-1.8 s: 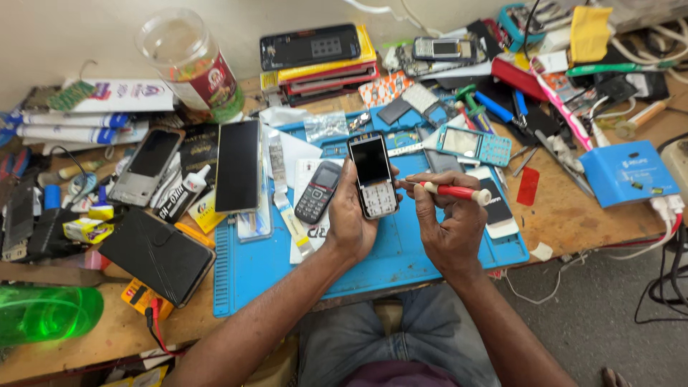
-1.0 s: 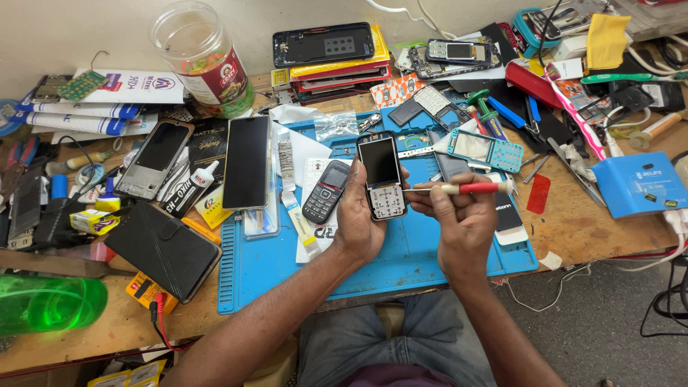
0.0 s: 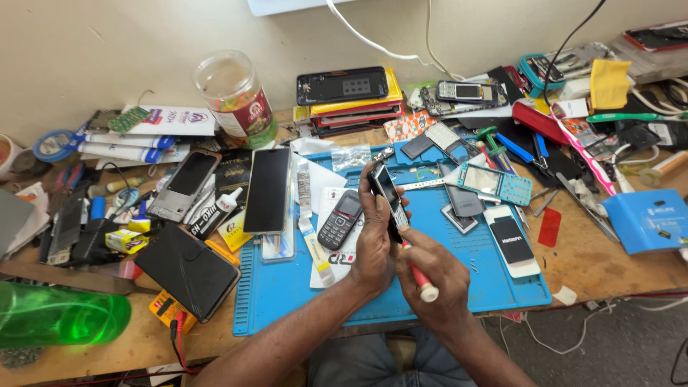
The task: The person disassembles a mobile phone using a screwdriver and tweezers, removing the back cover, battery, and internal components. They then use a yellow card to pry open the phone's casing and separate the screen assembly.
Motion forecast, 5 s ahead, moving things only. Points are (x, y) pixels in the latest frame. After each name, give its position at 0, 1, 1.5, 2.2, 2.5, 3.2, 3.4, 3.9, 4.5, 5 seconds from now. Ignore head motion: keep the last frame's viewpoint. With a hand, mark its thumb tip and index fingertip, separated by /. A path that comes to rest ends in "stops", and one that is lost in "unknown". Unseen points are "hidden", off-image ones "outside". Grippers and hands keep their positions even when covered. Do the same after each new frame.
phone circuit board with screen: (389, 200) (393, 199) (388, 200) (383, 198) (389, 196) (419, 208) (463, 198) (453, 211) (390, 185) (380, 185)
black phone housing frame: (385, 203) (394, 202) (392, 202) (388, 206) (394, 225) (377, 195) (384, 202) (402, 192) (400, 227) (400, 227)
red screwdriver with white cap: (417, 271) (455, 256) (457, 259) (423, 294) (435, 288) (465, 232) (491, 233) (487, 241) (610, 218) (597, 220)
left hand: (375, 197)/(372, 164) (367, 192)/(391, 171) (360, 191)/(398, 189) (357, 190)/(400, 194) (360, 192)/(396, 194) (373, 192)/(358, 161) (387, 195)/(374, 165) (427, 208)/(451, 179) (361, 165)/(406, 152) (353, 168)/(391, 153)
right hand: (395, 251)/(407, 247) (420, 253)/(433, 243) (419, 255)/(434, 247) (400, 277)/(405, 272) (415, 262)/(416, 266) (444, 237)/(436, 220) (499, 231)/(467, 228) (499, 240)/(461, 235) (618, 217)/(582, 211) (597, 211)/(574, 217)

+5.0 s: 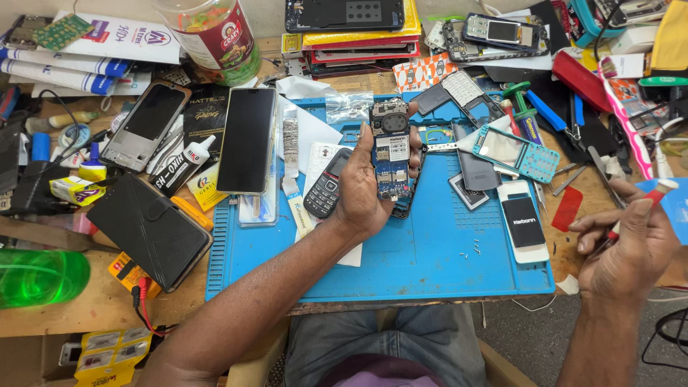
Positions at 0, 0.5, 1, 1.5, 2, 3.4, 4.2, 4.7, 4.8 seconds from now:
right hand: (643, 203)/(610, 203) (640, 200)/(611, 200) (631, 201)/(611, 197) (627, 200)/(609, 199) (623, 201)/(607, 197) (620, 202)/(604, 202) (628, 198)/(613, 195) stops

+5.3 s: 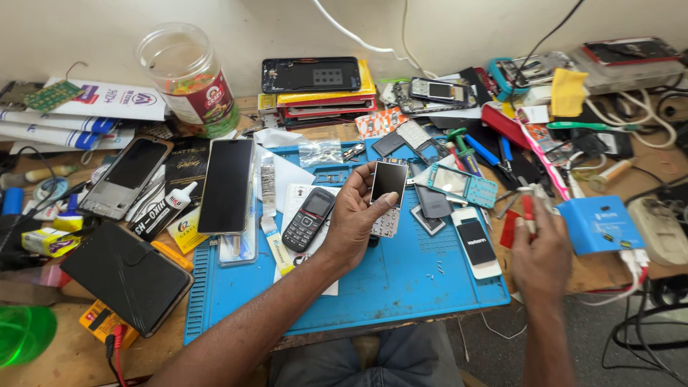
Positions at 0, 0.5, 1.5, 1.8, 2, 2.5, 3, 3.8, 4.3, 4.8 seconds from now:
phone circuit board with screen: (387, 197) (378, 189) (348, 159) (325, 151) (331, 154) (342, 159) (352, 162) (362, 167) stops
red screwdriver with white cap: (529, 212) (525, 228) (533, 219) stops
teal phone front cover with keypad: (462, 185) (462, 185) (472, 178) (427, 203) (376, 203) (373, 209) stops
dark gray phone back cover: (432, 199) (432, 199) (432, 199) (432, 199) (432, 199) (442, 191) (460, 183) stops
crumpled white tissue: (431, 174) (431, 174) (431, 174) (431, 174) (431, 174) (439, 175) (462, 161) stops
left hand: (396, 195)/(385, 164) (399, 192)/(378, 159) (372, 165)/(346, 129) (347, 153)/(317, 122) (357, 155)/(324, 124) (367, 162)/(335, 128) (375, 167)/(349, 131) (388, 177)/(360, 139) stops
right hand: (520, 218)/(538, 193) (533, 220)/(534, 210) (481, 199)/(478, 159) (423, 224)/(437, 189) (365, 217)/(388, 188) (440, 192)/(448, 170) (479, 223)/(495, 208) (494, 250)/(519, 229) (527, 233)/(525, 223) (517, 245)/(513, 222)

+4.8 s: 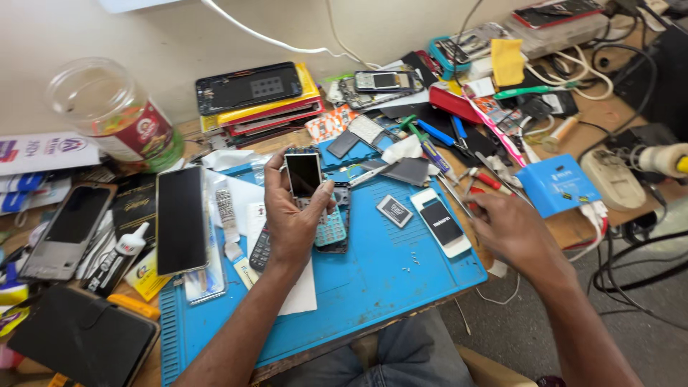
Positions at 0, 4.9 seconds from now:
phone circuit board with screen: (305, 181) (266, 154)
left hand: (331, 185)/(293, 149) (288, 158)/(246, 129)
right hand: (475, 220)/(467, 199) (367, 86)/(366, 73)

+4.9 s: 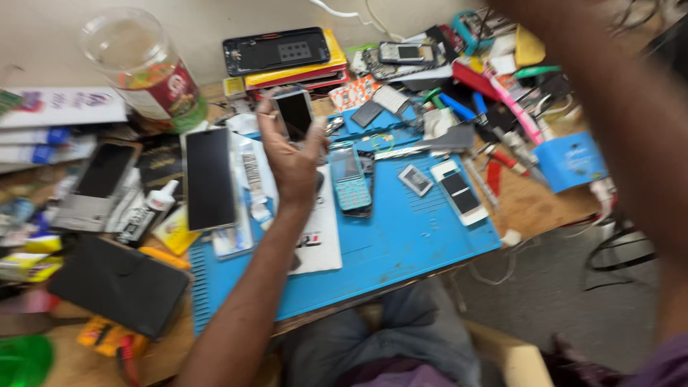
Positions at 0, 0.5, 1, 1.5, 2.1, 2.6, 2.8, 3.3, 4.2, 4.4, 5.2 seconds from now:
phone circuit board with screen: (296, 118) (193, 109) (136, 108) (192, 109) (293, 119) (300, 125) (299, 126) (300, 125) (302, 125) (300, 131) (344, 148)
black phone housing frame: (367, 183) (367, 183) (357, 189) (346, 196) (328, 238) stops
teal phone front cover with keypad: (348, 176) (348, 176) (352, 177) (342, 206) (342, 224) stops
dark gray phone back cover: (453, 139) (453, 139) (453, 139) (453, 139) (453, 139) (445, 139) (441, 139) (436, 113) (479, 133) stops
crumpled white tissue: (439, 121) (439, 121) (439, 121) (439, 121) (439, 121) (441, 121) (443, 121) (442, 108) (437, 105) stops
silver tweezers with holes: (403, 152) (403, 152) (403, 152) (403, 152) (380, 161) (385, 151) (394, 155) stops
long pointed metal file: (480, 183) (480, 183) (480, 183) (480, 183) (480, 183) (480, 183) (480, 183) (480, 183) (511, 144) (496, 176) (528, 192)
left hand: (318, 123)/(277, 91) (216, 104)/(162, 87) (168, 107)/(107, 94) (218, 97)/(157, 86) (315, 124)/(275, 91) (327, 125)/(289, 91) (325, 126)/(289, 92) (327, 128)/(290, 94) (327, 131)/(289, 98) (330, 131)/(293, 99) (365, 157)/(338, 113)
right hand: (402, 51)/(402, 37) (373, 169)/(366, 140) (344, 204)/(337, 145) (341, 230)/(337, 175) (414, 159)/(399, 154) (420, 143)/(402, 140) (449, 136)/(433, 129) (457, 137)/(439, 128) (521, 166)/(510, 152) (508, 196)/(504, 186) (479, 121)/(477, 111)

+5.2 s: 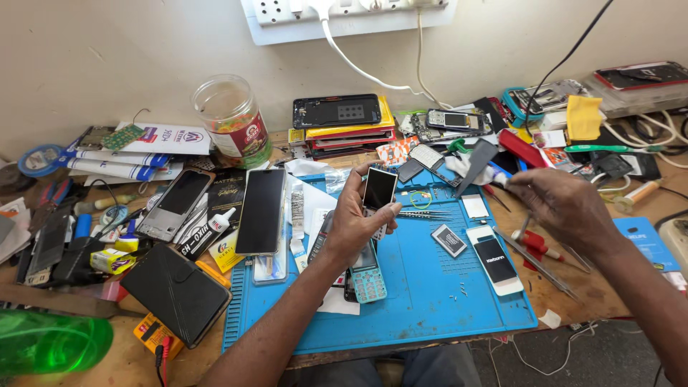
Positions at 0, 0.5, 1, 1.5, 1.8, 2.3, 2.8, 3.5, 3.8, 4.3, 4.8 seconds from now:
phone circuit board with screen: (378, 197) (386, 205) (394, 204) (389, 203) (388, 205) (391, 206) (416, 228) (417, 234) (419, 235) stops
flat-ended metal pry tool: (516, 185) (537, 191) (578, 173) (590, 153) (593, 161) (562, 193) (576, 201) (552, 232) (549, 236) (546, 250) (545, 250)
left hand: (396, 208)/(378, 167) (404, 217)/(391, 169) (406, 218)/(396, 172) (404, 215)/(396, 168) (405, 217)/(398, 170) (409, 217)/(399, 172) (437, 244)/(425, 200) (440, 246)/(427, 208) (440, 247)/(428, 210) (442, 246)/(436, 213) (442, 246)/(437, 215)
right hand: (515, 192)/(514, 182) (533, 190)/(544, 184) (563, 185)/(571, 180) (561, 174)/(578, 171) (552, 187)/(565, 172) (537, 210)/(550, 206) (523, 210)/(541, 205) (481, 223)/(508, 222) (480, 225)/(505, 225) (484, 230)/(510, 237) (481, 231)/(506, 232)

